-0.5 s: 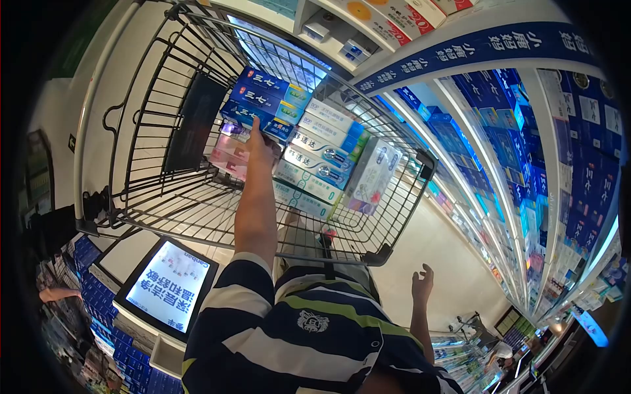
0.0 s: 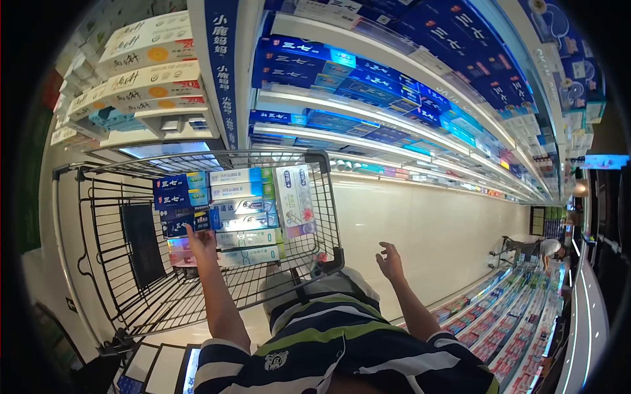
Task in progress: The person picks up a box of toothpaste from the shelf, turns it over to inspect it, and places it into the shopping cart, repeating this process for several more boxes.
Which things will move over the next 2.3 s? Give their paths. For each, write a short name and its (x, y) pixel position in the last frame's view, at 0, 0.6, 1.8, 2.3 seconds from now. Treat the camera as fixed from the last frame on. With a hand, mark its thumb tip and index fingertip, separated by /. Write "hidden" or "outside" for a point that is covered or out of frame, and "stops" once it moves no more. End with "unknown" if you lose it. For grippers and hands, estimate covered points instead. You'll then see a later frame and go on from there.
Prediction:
dark blue toothpaste box: (187, 224) (383, 227) (464, 189) (463, 182)
left hand: (186, 224)/(198, 225) (386, 233)/(381, 220) (440, 178)/(438, 176) (446, 167)/(440, 157)
right hand: (378, 255)/(382, 243) (431, 249)/(426, 233) (485, 202)/(476, 195) (486, 184)/(479, 177)

